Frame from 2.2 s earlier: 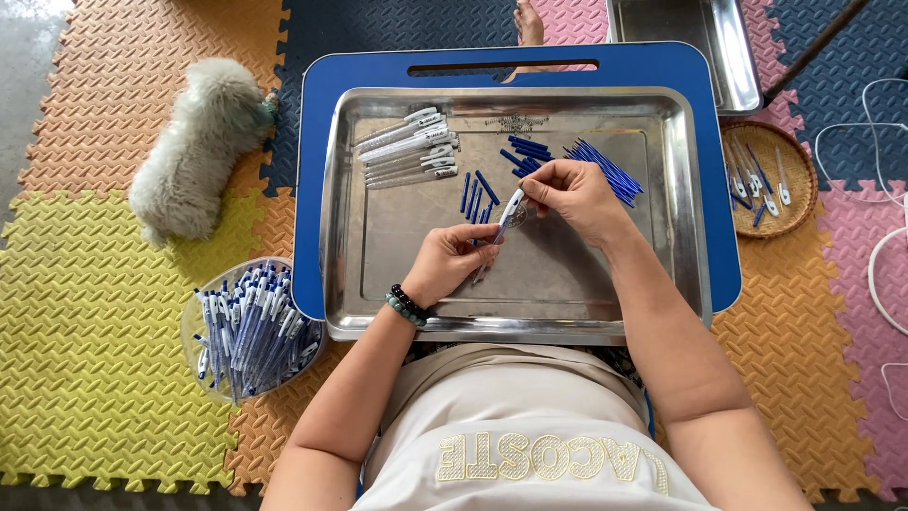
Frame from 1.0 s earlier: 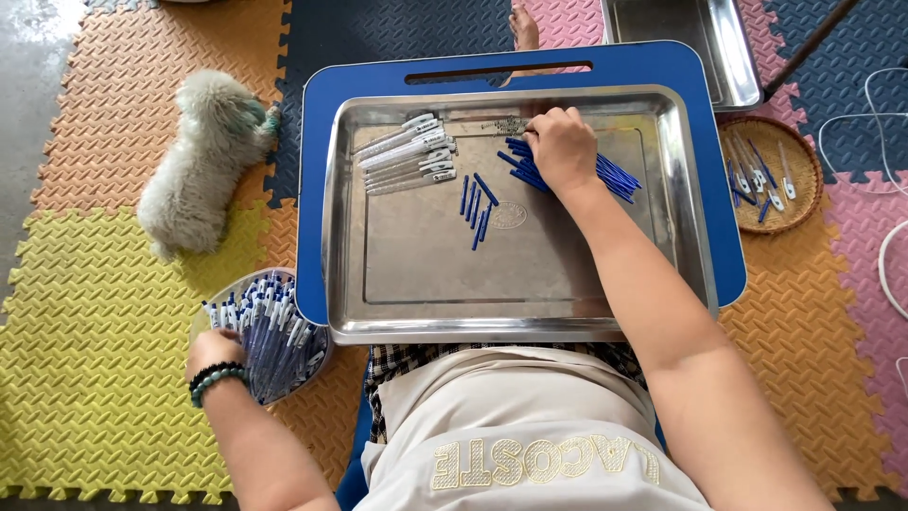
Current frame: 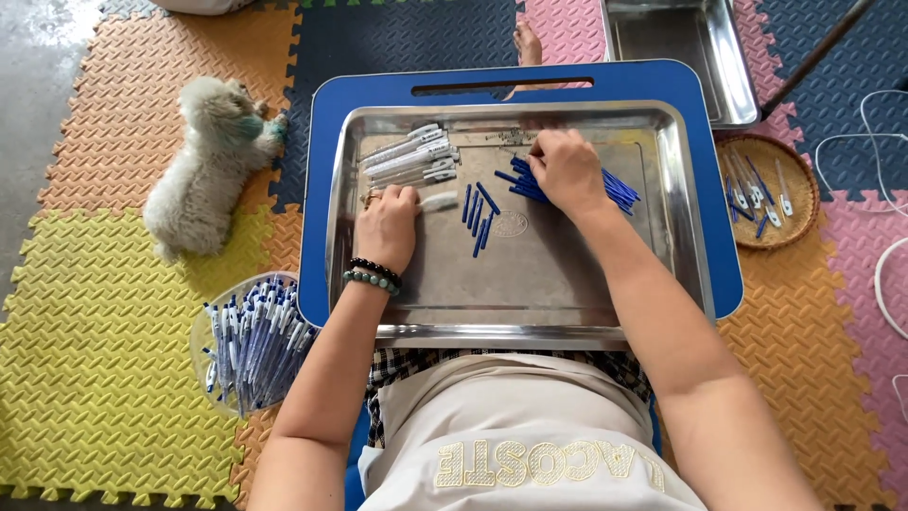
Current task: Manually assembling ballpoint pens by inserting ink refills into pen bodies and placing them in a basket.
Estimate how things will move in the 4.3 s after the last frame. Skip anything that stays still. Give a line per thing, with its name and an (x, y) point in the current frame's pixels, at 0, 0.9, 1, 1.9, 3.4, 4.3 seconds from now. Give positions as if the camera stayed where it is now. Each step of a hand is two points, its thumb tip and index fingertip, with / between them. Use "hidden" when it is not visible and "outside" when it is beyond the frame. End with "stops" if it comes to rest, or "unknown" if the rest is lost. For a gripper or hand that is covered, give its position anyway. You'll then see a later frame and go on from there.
clear pen with white clip: (423, 204) (500, 238) (502, 238) (486, 223) (503, 236) (463, 212)
thin blue ink refill: hidden hidden hidden (573, 199) (526, 206) hidden
left hand: (420, 211)/(412, 205) (501, 253)/(499, 237) (504, 257)/(501, 240) (491, 236)/(488, 216) (496, 251)/(499, 229) (467, 225)/(464, 206)
right hand: (529, 159)/(537, 156) (519, 193)/(524, 184) (514, 194)/(521, 186) (579, 194)/(579, 189) (530, 198)/(532, 194) (488, 202)/(490, 201)

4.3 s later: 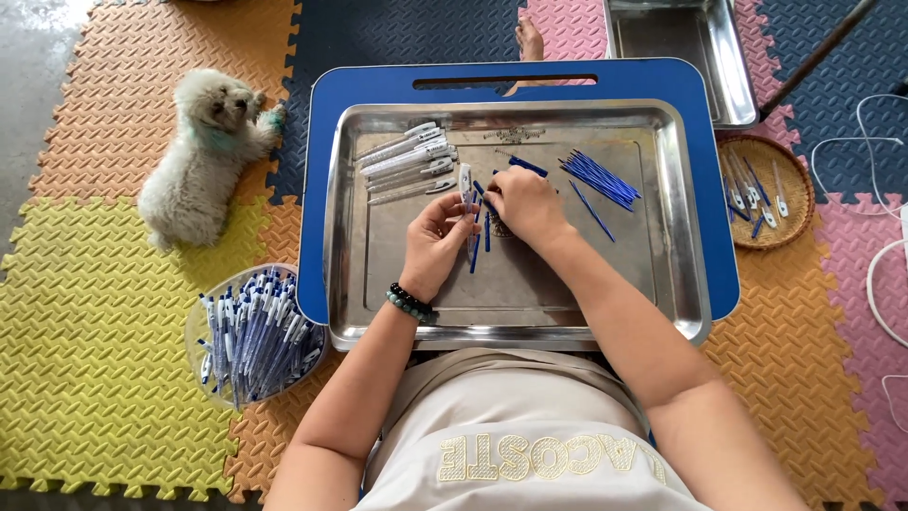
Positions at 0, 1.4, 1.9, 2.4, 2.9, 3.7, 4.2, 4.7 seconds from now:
clear pen with white clip: (467, 202) (496, 224) (498, 228) (497, 223) (498, 224) (230, 267) hidden hidden
blue pen plunger: (481, 192) (525, 178) (523, 182) (516, 185) (516, 187) hidden hidden hidden
left hand: (470, 215)/(468, 196) (494, 244)/(494, 220) (497, 246)/(497, 221) (496, 242)/(494, 218) (496, 242)/(495, 220) (227, 289)/(227, 275) (239, 314)/(228, 305) (425, 203)/(429, 182)
right hand: (490, 193)/(493, 192) (531, 166)/(533, 153) (534, 165)/(532, 160) (522, 178)/(519, 177) (522, 184)/(519, 180) (557, 157)/(553, 151) (543, 180)/(545, 175) (522, 207)/(516, 197)

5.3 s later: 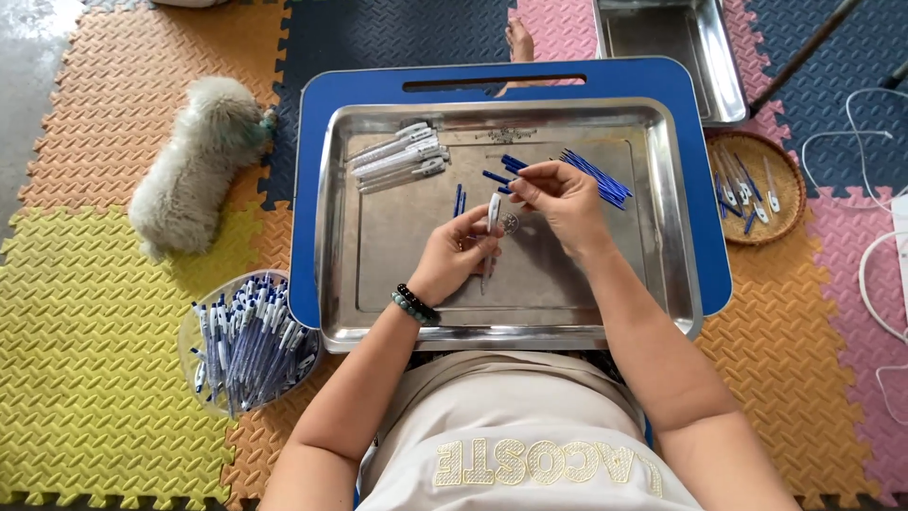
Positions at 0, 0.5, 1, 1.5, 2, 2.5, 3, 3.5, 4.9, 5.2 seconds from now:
blue pen plunger: hidden hidden hidden hidden hidden hidden hidden (511, 199) (523, 183) (517, 186)
left hand: (494, 238)/(490, 203) (496, 250)/(494, 213) (492, 241)/(486, 199) (491, 240)/(486, 206) (494, 244)/(492, 209) (497, 258)/(503, 226) (489, 241)/(487, 207) (482, 240)/(473, 195) (488, 252)/(494, 215) (490, 251)/(493, 216)
right hand: (516, 183)/(524, 173) (502, 201)/(507, 193) (573, 191)/(575, 181) (578, 198)/(583, 196) (521, 191)/(519, 189) (514, 211)/(511, 209) (530, 166)/(532, 151) (520, 196)/(524, 191) (518, 183)/(528, 163) (525, 168)/(530, 165)

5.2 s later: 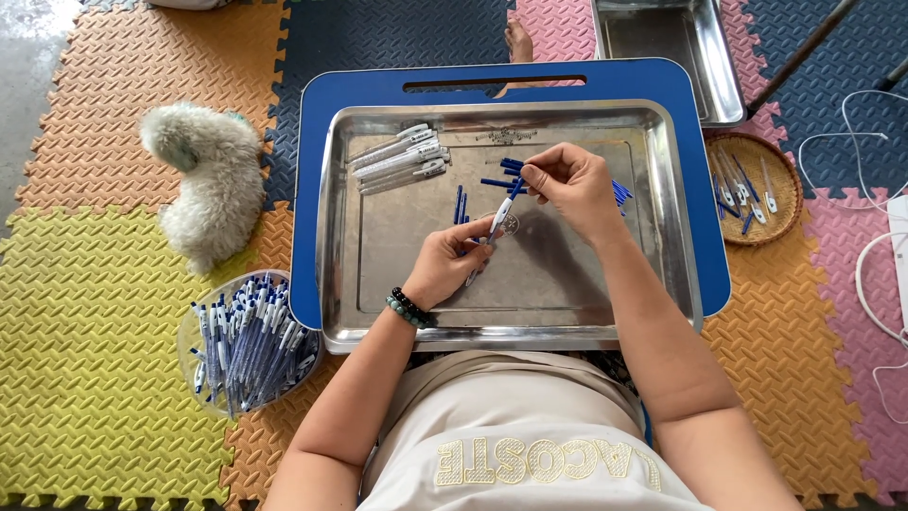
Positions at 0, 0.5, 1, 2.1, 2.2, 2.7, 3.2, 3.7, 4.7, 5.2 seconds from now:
clear pen with white clip: (492, 231) (491, 230) (490, 229) (233, 207) (187, 256) hidden hidden hidden hidden hidden
left hand: (489, 251)/(493, 216) (489, 248)/(492, 214) (489, 248)/(491, 216) (243, 239)/(230, 210) (196, 272)/(185, 251) (213, 342)/(209, 326) (303, 155)/(307, 138) (439, 185)/(431, 155) (438, 190)/(432, 190) (442, 212)/(439, 207)
right hand: (525, 168)/(529, 165) (518, 175)/(514, 177) (511, 187)/(507, 189) (500, 157)/(497, 153) (503, 156)/(501, 151) (513, 175)/(508, 161) (519, 211)/(500, 199) (513, 222)/(500, 215) (508, 236)/(499, 228) (509, 236)/(499, 228)

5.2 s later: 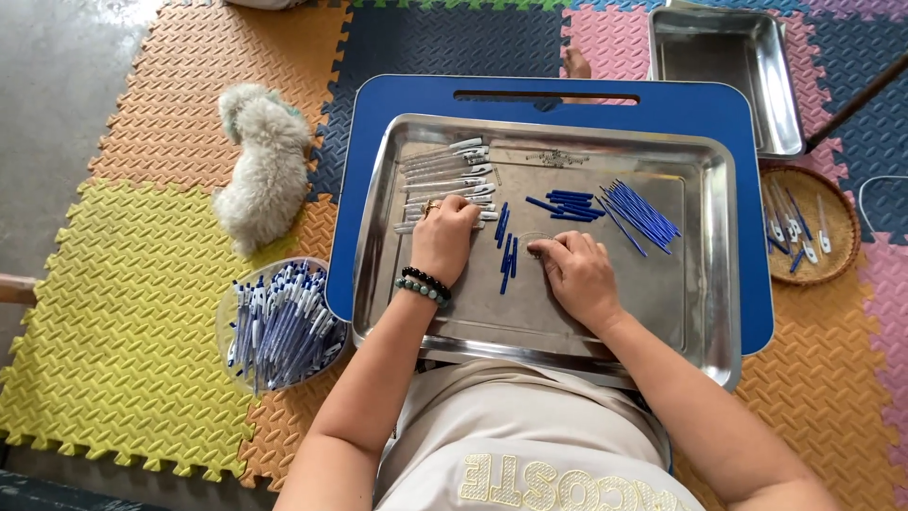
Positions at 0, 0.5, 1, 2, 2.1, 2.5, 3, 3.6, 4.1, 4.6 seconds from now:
clear pen with white clip: hidden (505, 232) (536, 257) (530, 257) (527, 254) (522, 248) (530, 252) (531, 263) (540, 273) (532, 252)
thin blue ink refill: hidden hidden hidden hidden hidden hidden (610, 199) (558, 232) (561, 235) (546, 217)
left hand: (476, 224)/(474, 219) (504, 198)/(516, 179) (537, 233)/(536, 218) (534, 234)/(530, 218) (531, 231)/(531, 211) (524, 229)/(521, 203) (536, 238)/(533, 214) (542, 249)/(540, 227) (551, 269)/(553, 241) (539, 247)/(539, 214)
right hand: (542, 255)/(532, 245) (544, 257)/(533, 247) (563, 207)/(565, 195) (545, 221)/(546, 221) (585, 203)/(584, 200) (631, 222)/(639, 216) (615, 199)/(608, 197) (571, 222)/(562, 220) (562, 217)/(552, 215) (562, 186)/(572, 149)

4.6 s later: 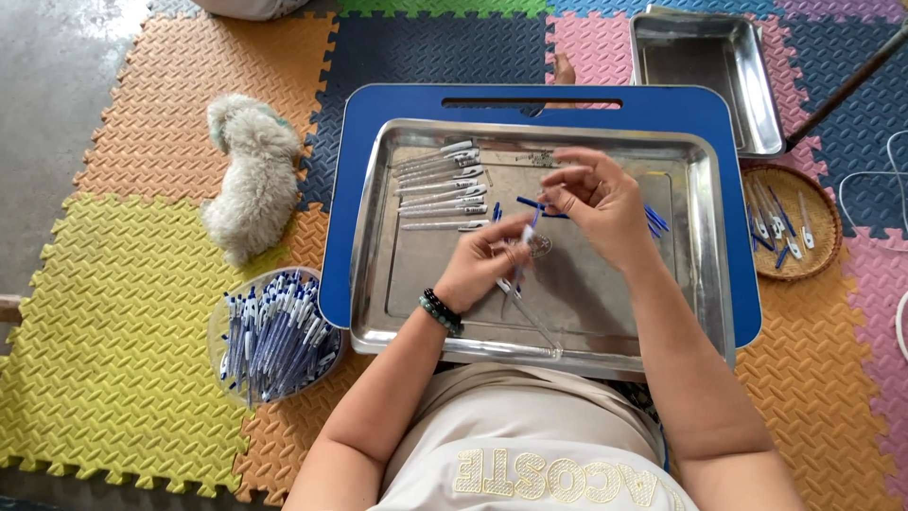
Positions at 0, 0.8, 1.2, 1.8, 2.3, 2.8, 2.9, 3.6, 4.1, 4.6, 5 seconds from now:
clear pen with white clip: (522, 253) (505, 242) (507, 253) (513, 249) (512, 251) (515, 258) (517, 259) (512, 255) (527, 243) (526, 236) (524, 235)
blue pen plunger: hidden (545, 225) (545, 204) (537, 205) (530, 220) (536, 227) (537, 227) (540, 202) (558, 202) (552, 197) (547, 200)
left hand: (528, 247)/(528, 216) (503, 225)/(498, 191) (511, 234)/(512, 213) (517, 240)/(519, 222) (520, 242)/(521, 215) (525, 248)/(527, 223) (527, 251)/(528, 226) (519, 242)/(518, 232) (525, 256)/(529, 233) (521, 250)/(525, 229) (518, 250)/(520, 230)
right hand: (549, 187)/(557, 152) (543, 235)/(543, 225) (550, 191)/(556, 177) (537, 206)/(546, 183) (538, 226)/(535, 220) (543, 227)/(544, 223) (541, 231)/(543, 228) (529, 220)/(540, 181) (570, 179)/(575, 175) (567, 182)/(561, 188) (553, 190)/(553, 197)

